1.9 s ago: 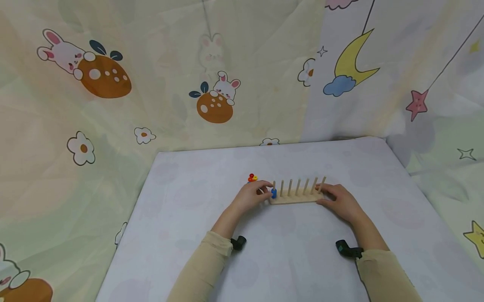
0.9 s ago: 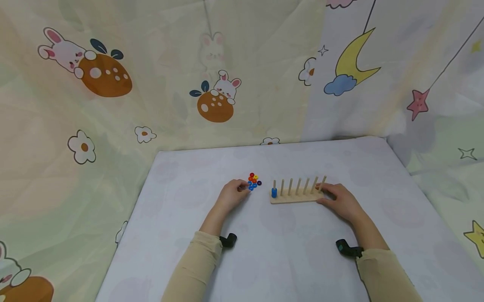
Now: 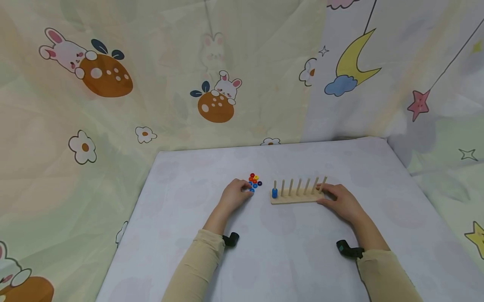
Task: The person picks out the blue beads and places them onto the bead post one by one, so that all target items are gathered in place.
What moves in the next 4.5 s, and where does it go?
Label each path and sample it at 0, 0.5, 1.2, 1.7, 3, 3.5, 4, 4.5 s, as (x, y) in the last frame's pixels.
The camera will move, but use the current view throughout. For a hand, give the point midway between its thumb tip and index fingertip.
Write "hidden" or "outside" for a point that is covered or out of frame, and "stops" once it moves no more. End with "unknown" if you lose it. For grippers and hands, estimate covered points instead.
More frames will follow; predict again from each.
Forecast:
blue bead: (252, 190) (251, 189) (256, 183) (266, 179) (275, 181) (274, 184) (274, 187) (274, 188)
left hand: (253, 191) (253, 191) (259, 186) (269, 182) (279, 183) (278, 187) stops

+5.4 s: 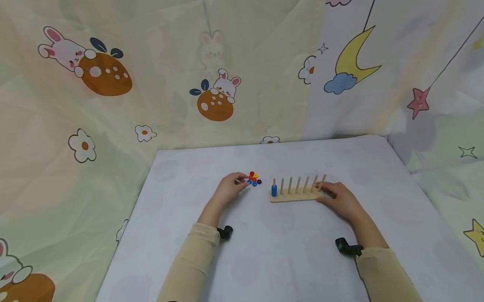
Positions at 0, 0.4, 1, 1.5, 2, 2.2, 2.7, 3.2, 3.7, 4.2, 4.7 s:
blue bead: (249, 182) (249, 182) (249, 182) (249, 182) (248, 182) (247, 181) (250, 178) (261, 177) (270, 178) (274, 178) (274, 181)
left hand: (249, 182) (250, 183) (251, 183) (250, 183) (250, 183) (250, 182) (253, 180) (264, 180) (273, 180) (277, 181) (277, 182)

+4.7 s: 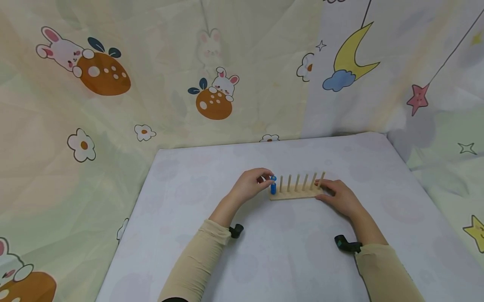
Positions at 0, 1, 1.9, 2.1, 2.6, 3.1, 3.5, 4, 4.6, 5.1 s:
left hand: (276, 181) (275, 185) (262, 185) (257, 185) (254, 184) (255, 185) (255, 185) (255, 185) (254, 183) (260, 179)

